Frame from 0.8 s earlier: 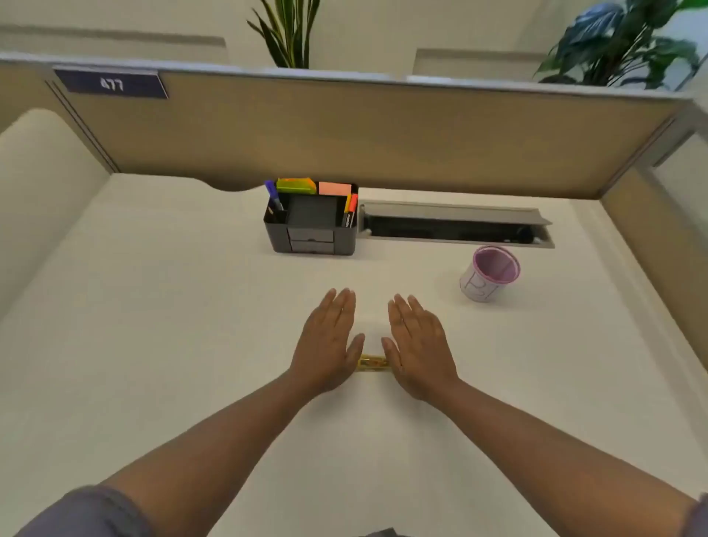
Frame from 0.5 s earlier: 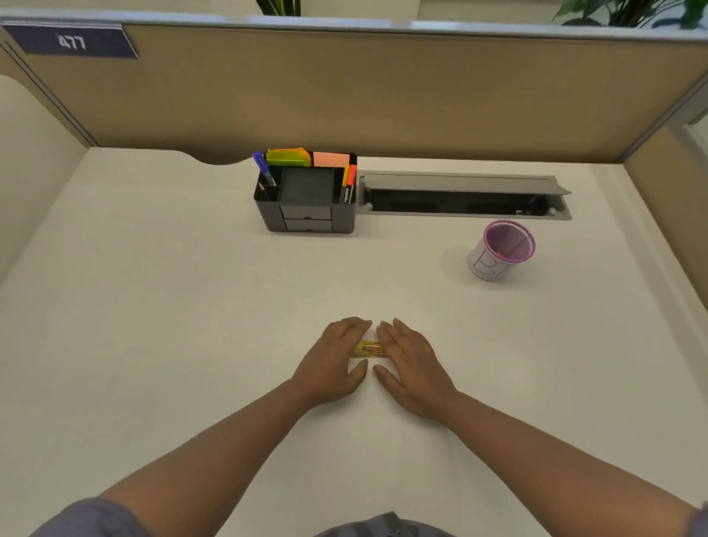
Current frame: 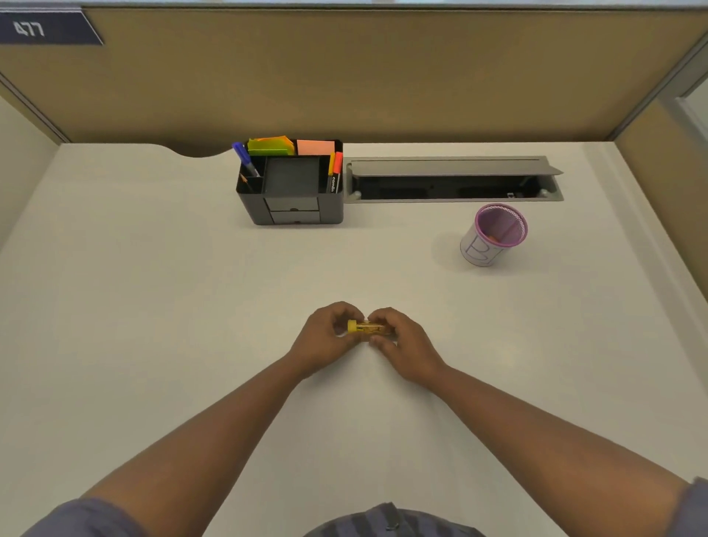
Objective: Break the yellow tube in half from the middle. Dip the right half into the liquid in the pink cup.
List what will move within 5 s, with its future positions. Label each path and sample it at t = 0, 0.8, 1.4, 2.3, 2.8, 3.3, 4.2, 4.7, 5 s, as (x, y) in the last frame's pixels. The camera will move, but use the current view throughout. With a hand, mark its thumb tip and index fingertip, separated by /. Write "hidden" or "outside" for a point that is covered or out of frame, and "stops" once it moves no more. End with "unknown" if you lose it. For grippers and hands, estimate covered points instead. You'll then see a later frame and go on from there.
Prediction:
translucent yellow tube: (371, 328) (372, 312) (373, 308) (456, 257) (521, 235) (516, 235) (530, 211) (527, 213) (462, 244)
yellow tube cap: (352, 327) (354, 307) (354, 302) (372, 293) (380, 284) (380, 284) (380, 284) (380, 287) (373, 286)
left hand: (365, 336)/(362, 324) (359, 320)/(360, 300) (360, 313)/(362, 293) (375, 293)/(376, 288) (379, 283)/(382, 281) (381, 284)/(381, 280) (381, 284)/(382, 282) (382, 287)/(384, 285) (377, 288)/(375, 284)
right hand: (374, 339)/(370, 321) (374, 322)/(372, 307) (379, 318)/(377, 304) (454, 271)/(460, 262) (517, 241)/(531, 229) (518, 241)/(531, 229) (516, 216)/(535, 195) (528, 220)/(547, 197) (472, 249)/(485, 238)

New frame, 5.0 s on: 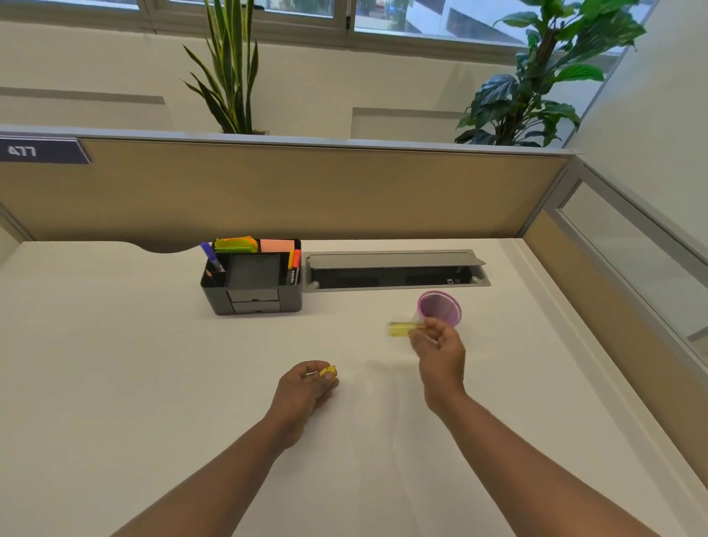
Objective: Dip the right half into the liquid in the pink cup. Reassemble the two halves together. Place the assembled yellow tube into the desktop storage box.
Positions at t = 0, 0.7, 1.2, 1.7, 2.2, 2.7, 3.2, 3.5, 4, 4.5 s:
translucent yellow tube: (405, 328) (329, 371) (324, 374) (322, 376) (323, 380) (316, 388) (289, 307) (258, 272) stops
yellow tube cap: (329, 371) (302, 373) (304, 376) (303, 378) (305, 380) (301, 379) (272, 302) (241, 270) (236, 271) (235, 271)
left hand: (333, 373)/(330, 369) (297, 377)/(299, 363) (300, 379)/(302, 366) (300, 380)/(303, 367) (302, 384)/(306, 370) (297, 383)/(303, 365) (269, 373)/(278, 355) (261, 353)/(270, 336) (260, 353)/(270, 336) (263, 336)/(271, 317)
right hand: (415, 332)/(424, 321) (343, 373)/(344, 356) (339, 380)/(339, 363) (337, 381)/(336, 369) (338, 386)/(338, 376) (328, 399)/(330, 393) (300, 311)/(299, 309) (273, 274)/(270, 278) (266, 278)/(261, 272) (278, 277)/(273, 265)

